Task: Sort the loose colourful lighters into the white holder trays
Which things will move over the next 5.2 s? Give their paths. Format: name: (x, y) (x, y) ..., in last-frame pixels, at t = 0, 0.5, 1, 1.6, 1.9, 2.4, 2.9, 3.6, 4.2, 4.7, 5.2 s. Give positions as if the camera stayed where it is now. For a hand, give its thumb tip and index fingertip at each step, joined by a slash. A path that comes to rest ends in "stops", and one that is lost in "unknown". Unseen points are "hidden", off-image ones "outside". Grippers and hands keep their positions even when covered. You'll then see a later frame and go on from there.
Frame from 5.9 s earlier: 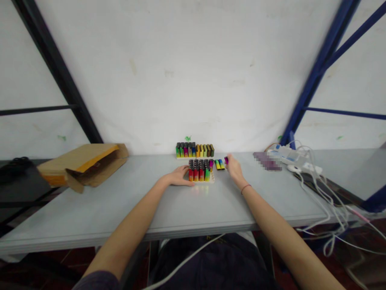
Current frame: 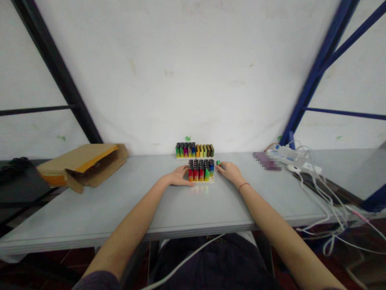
white tray of colourful lighters: (201, 172) (201, 172) (201, 172) (201, 172) (201, 172) (201, 172) (201, 172) (201, 172) (201, 172) (192, 171) (194, 169)
green and yellow lighter: (218, 164) (221, 164) (230, 161) (232, 161) (233, 161) (231, 162) (221, 166) (214, 170) (212, 172) (205, 170) (205, 170)
right hand: (217, 167)/(218, 168) (222, 168)/(217, 163) (230, 153)/(230, 164) (234, 153)/(232, 163) (234, 154)/(232, 163) (232, 154)/(232, 164) (218, 158)/(218, 166) (212, 169)/(211, 164) (211, 169)/(211, 168) (210, 168)/(208, 166) unknown

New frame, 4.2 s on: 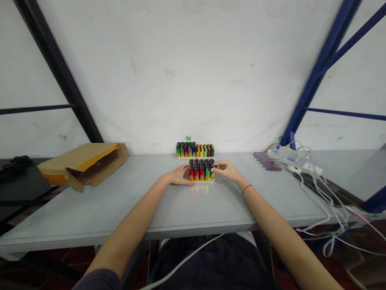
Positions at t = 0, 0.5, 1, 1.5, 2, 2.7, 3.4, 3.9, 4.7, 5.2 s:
white tray of colourful lighters: (201, 171) (192, 171) (194, 168) (197, 168) (197, 168) (197, 168) (197, 168) (197, 168) (197, 168) (190, 167)
red lighter: hidden hidden hidden (221, 166) (228, 164) (229, 163) (224, 165) (216, 164) (207, 169) (174, 153)
left hand: (194, 185)/(192, 167) (184, 185)/(181, 168) (186, 182)/(185, 168) (191, 180)/(189, 164) (192, 180)/(189, 163) (191, 180)/(189, 164) (191, 180)/(189, 164) (191, 180)/(189, 164) (191, 180)/(189, 163) (183, 181)/(186, 162)

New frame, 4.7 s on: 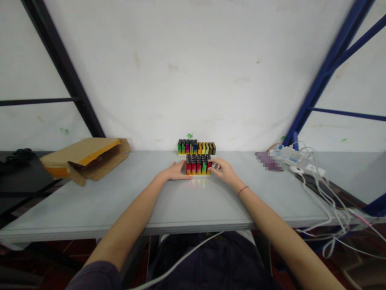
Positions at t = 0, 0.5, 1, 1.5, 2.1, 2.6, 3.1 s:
white tray of colourful lighters: (198, 165) (191, 165) (162, 155) (167, 149) stops
red lighter: (209, 167) (176, 150) stops
left hand: (192, 178)/(191, 161) (184, 178)/(187, 159) (157, 166)/(154, 157) (163, 158)/(159, 154) (167, 154)/(160, 150) (193, 168)/(192, 163) (193, 168)/(191, 163)
right hand: (210, 168)/(208, 162) (216, 166)/(217, 159) (218, 169)/(218, 163) (217, 170)/(217, 167) stops

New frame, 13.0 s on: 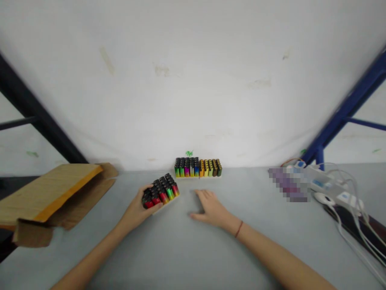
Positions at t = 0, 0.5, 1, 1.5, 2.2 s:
white tray of colourful lighters: (161, 193) (236, 198) (247, 178) (241, 174) (247, 182)
left hand: (161, 203)/(154, 186) (236, 212)/(231, 189) (246, 177)/(234, 166) unknown
right hand: (192, 217)/(193, 194) (243, 213)/(239, 194) (253, 181)/(253, 178) (253, 171)/(250, 175) (252, 189)/(253, 180)

